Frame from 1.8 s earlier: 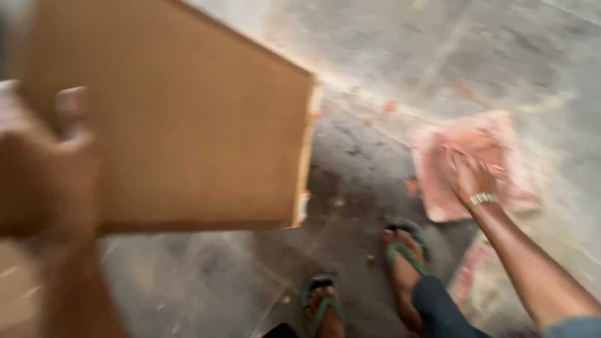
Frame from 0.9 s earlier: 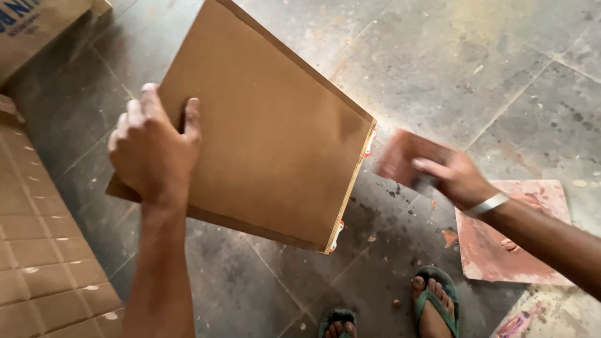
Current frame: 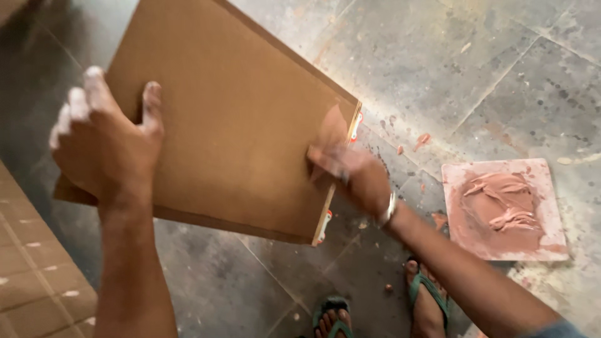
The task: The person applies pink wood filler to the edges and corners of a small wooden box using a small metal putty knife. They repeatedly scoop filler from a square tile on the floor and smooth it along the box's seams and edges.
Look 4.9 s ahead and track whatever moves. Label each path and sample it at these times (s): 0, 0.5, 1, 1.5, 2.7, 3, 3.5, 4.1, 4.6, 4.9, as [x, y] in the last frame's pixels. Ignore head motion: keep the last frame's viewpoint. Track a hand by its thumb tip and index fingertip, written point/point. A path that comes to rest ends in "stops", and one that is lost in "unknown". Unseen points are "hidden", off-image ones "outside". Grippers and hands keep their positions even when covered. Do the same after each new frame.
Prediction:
wooden box: [216, 122] [212, 121] [208, 123] [213, 122] [210, 130] [216, 131] [219, 130] [221, 133] stops
small metal putty knife: [326, 161] [352, 122] [357, 116] [349, 124] [325, 207] [343, 159] [349, 143] [322, 186] [350, 157] [312, 250]
left hand: [154, 90]/[96, 81] [149, 95]/[94, 85] [146, 99]/[92, 85] [151, 88]/[96, 80] [151, 91]/[94, 81] [156, 82]/[96, 69] [157, 82]/[95, 65] [159, 79]/[108, 80] [161, 78]/[111, 79] [160, 77]/[122, 91]
right hand: [336, 170]/[316, 155] [362, 144]/[350, 123] [360, 126]/[351, 112] [363, 138]/[344, 119] [330, 210]/[315, 199] [357, 170]/[337, 156] [356, 157]/[347, 136] [337, 206]/[320, 190] [355, 177]/[345, 159] [318, 255]/[301, 245]

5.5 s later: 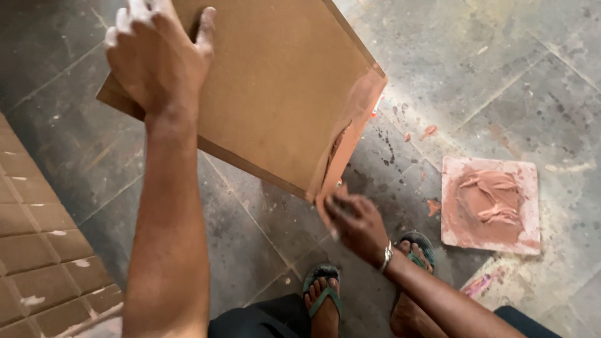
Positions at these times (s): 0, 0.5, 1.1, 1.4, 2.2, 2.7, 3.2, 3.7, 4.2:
wooden box: [252, 89] [253, 88] [254, 93] [263, 100] [261, 103] stops
small metal putty knife: [331, 207] [347, 151] [416, 132] [396, 11] outside [350, 41] outside outside outside
left hand: [205, 13]/[159, 9] [208, 15]/[157, 2] [217, 26]/[170, 6] [246, 51]/[193, 15] [236, 44]/[189, 9] [236, 47]/[189, 14] [237, 46]/[191, 15] [240, 44]/[190, 11] [242, 42]/[193, 11]
right hand: [334, 209]/[328, 195] [351, 159]/[336, 140] [426, 141]/[428, 117] [403, 37]/outside outside [362, 47]/[341, 31] outside outside outside

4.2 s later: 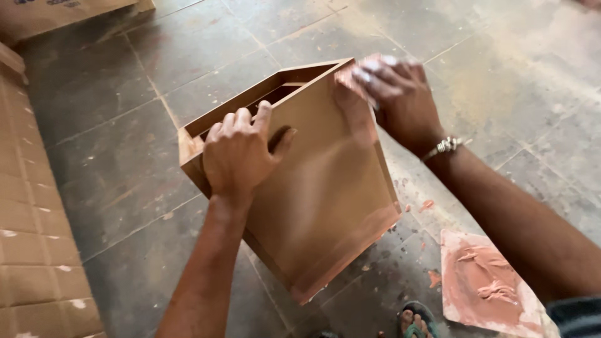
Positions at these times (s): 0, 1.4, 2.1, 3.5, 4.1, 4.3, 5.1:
small metal putty knife: [355, 81] [348, 65] [387, 136] [380, 171] [394, 124] [347, 102] [387, 175]
left hand: [292, 128]/[261, 104] [299, 132]/[268, 103] [294, 126]/[263, 103] [288, 126]/[257, 101] [287, 126]/[256, 102] [283, 124]/[253, 100] [281, 124]/[252, 103]
right hand: [369, 91]/[354, 77] [361, 44]/[360, 51] [400, 145]/[389, 122] [382, 181]/[370, 169] [406, 139]/[397, 112] [357, 111]/[348, 100] [394, 185]/[386, 159]

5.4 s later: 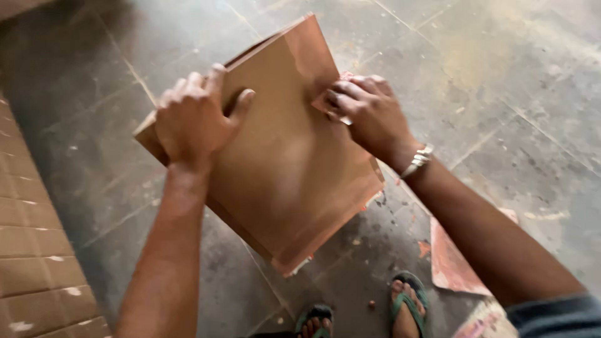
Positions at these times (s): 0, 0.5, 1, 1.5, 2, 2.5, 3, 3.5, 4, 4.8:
small metal putty knife: [334, 100] [369, 173] [369, 132] [382, 204] [343, 232] [331, 239] [388, 187] [358, 205] [397, 188] [350, 218]
right hand: [352, 111]/[336, 96] [389, 185]/[372, 167] [388, 148]/[373, 126] [396, 214]/[382, 195] [353, 240]/[348, 221] [341, 250]/[333, 231] [392, 200]/[393, 183] [360, 220]/[350, 199] [397, 196]/[397, 181] [356, 236]/[348, 214]

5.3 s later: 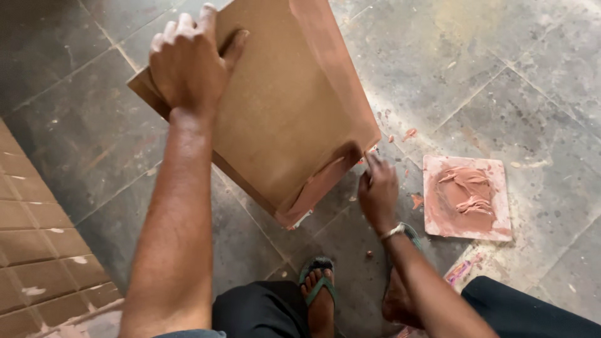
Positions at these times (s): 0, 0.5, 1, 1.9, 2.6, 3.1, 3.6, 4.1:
wooden box: [263, 101] [265, 99] [280, 108] [339, 114] [337, 120] [332, 103] [355, 88] [379, 97]
small metal putty knife: [367, 161] [287, 240] [488, 185] [441, 191] [447, 192] [443, 192] [437, 192] [396, 198]
left hand: [245, 32]/[205, 10] [245, 29]/[202, 14] [278, 110]/[243, 97] [371, 181]/[375, 135] [389, 190]/[398, 147] [410, 134]/[407, 88] [429, 143]/[414, 89] [414, 131]/[408, 115]
right hand: [367, 171]/[366, 151] [297, 253]/[286, 230] [487, 185]/[482, 176] [436, 188]/[434, 188] [444, 181]/[456, 180] [438, 194]/[434, 189] [442, 194]/[436, 183] [396, 213]/[402, 193]

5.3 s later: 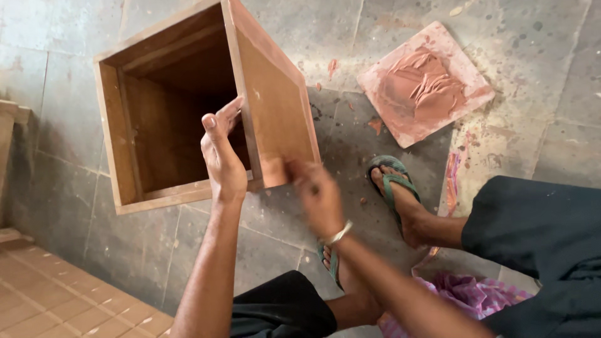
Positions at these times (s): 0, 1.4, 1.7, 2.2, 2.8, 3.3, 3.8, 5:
wooden box: [207, 111] [208, 100] [205, 98] [209, 103] [213, 96] [210, 99] [219, 97] [196, 113]
small metal putty knife: [297, 172] [316, 190] [325, 170] [340, 178] [335, 181] [332, 187] [325, 193] [300, 158]
left hand: [204, 119]/[239, 101] [250, 125]/[251, 102] [253, 125]/[250, 104] [252, 124]/[247, 103] [254, 128]/[253, 109] [249, 125]/[228, 95] [249, 129]/[231, 105] [187, 125]/[202, 96]
right hand: [300, 178]/[294, 164] [322, 204]/[312, 187] [321, 160]/[315, 161] [339, 172]/[337, 176] [332, 169]/[335, 171] [338, 183]/[330, 179] [329, 199]/[330, 195] [311, 151]/[295, 144]

